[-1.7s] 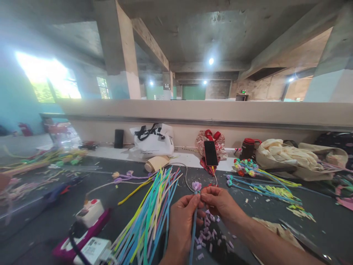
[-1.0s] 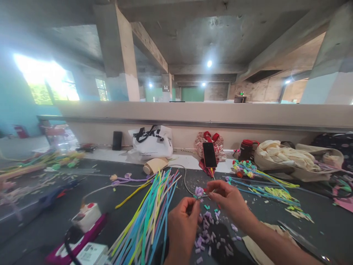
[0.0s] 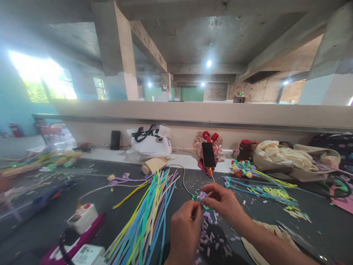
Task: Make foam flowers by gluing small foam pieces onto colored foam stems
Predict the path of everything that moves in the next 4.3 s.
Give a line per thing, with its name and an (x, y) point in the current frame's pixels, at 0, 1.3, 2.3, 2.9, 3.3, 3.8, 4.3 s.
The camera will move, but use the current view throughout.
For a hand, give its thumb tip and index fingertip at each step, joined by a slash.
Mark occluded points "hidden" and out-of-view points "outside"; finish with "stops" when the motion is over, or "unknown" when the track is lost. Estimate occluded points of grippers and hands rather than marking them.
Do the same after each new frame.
purple flower on blue stem: (201, 201) (205, 215) (199, 211) (190, 209) (184, 208) (191, 209) (195, 212)
left hand: (199, 209)/(202, 215) (205, 222)/(209, 232) (205, 204)/(204, 219) (195, 199)/(195, 210) (190, 195)/(189, 203) (198, 199)/(195, 207) (203, 202)/(199, 212)
right hand: (204, 201)/(201, 193) (213, 215)/(208, 213) (207, 205)/(211, 214) (196, 232)/(195, 228) (213, 224)/(218, 230) (227, 206)/(216, 205) outside

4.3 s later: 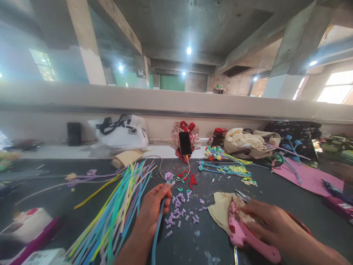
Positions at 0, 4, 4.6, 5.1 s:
purple flower on blue stem: (165, 194) (163, 192) (180, 201) (179, 198)
pink hot glue gun: (247, 236) hidden (197, 216) (197, 216)
left hand: (173, 185)/(169, 194) (168, 184)/(168, 194) (186, 195)/(184, 209) (183, 193)/(183, 208)

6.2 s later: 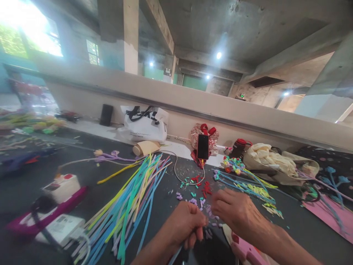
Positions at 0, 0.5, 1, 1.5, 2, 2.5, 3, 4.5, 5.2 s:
purple flower on blue stem: (204, 216) (203, 216) (202, 210) (196, 201) (191, 194) (188, 191) (187, 191) (191, 191) (192, 192)
left hand: (205, 223)/(203, 234) (206, 221)/(203, 234) (206, 213)/(205, 219) (201, 197)/(198, 206) (195, 196)/(188, 201) (195, 190)/(186, 200) (197, 188)/(192, 195) (199, 196)/(202, 199) (200, 196)/(199, 197)
right hand: (217, 206)/(218, 217) (216, 207)/(218, 217) (220, 205)/(215, 206) (211, 203)/(208, 207) (206, 187)/(206, 194) (198, 190)/(197, 193) (195, 188)/(194, 192) (200, 187)/(197, 195) (206, 188)/(200, 190)

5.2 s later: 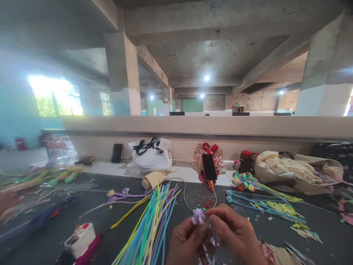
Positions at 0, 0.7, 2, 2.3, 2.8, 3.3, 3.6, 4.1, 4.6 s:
purple flower on blue stem: (199, 224) (219, 239) (217, 236) (209, 235) (204, 231) (203, 231) (201, 236) (195, 235) (185, 226)
left hand: (207, 228)/(209, 229) (224, 247)/outside (221, 245)/(221, 262) (214, 238)/(212, 247) (209, 238)/(203, 242) (207, 227)/(203, 241) (206, 225)/(204, 238) (198, 220)/(197, 233) (188, 214)/(189, 218)
right hand: (211, 218)/(207, 221) (224, 250)/(209, 229) (222, 238)/(208, 227) (221, 206)/(216, 208) unknown

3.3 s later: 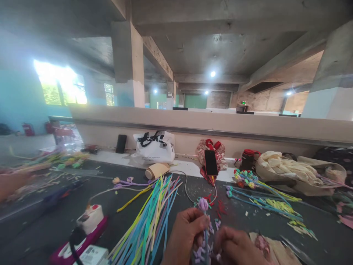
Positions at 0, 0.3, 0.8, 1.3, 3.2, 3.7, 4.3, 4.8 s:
purple flower on blue stem: (205, 219) (203, 223) (197, 222) (188, 214) (194, 221) stops
left hand: (209, 216)/(205, 228) (208, 214)/(205, 225) (201, 209)/(199, 221) (191, 203)/(191, 207) (197, 207)/(197, 214) stops
right hand: (222, 250)/(217, 254) (256, 249)/(257, 255) (240, 228)/(238, 237) (216, 224)/(208, 228) unknown

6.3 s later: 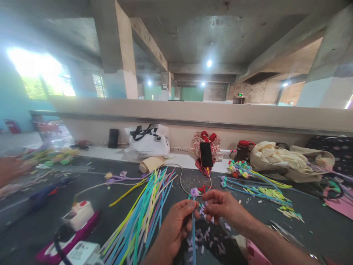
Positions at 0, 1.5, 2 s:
left hand: (197, 202)/(198, 207) (199, 206)/(200, 216) (202, 205)/(199, 215)
right hand: (206, 209)/(203, 203) (200, 206)/(203, 212) (204, 199)/(207, 207)

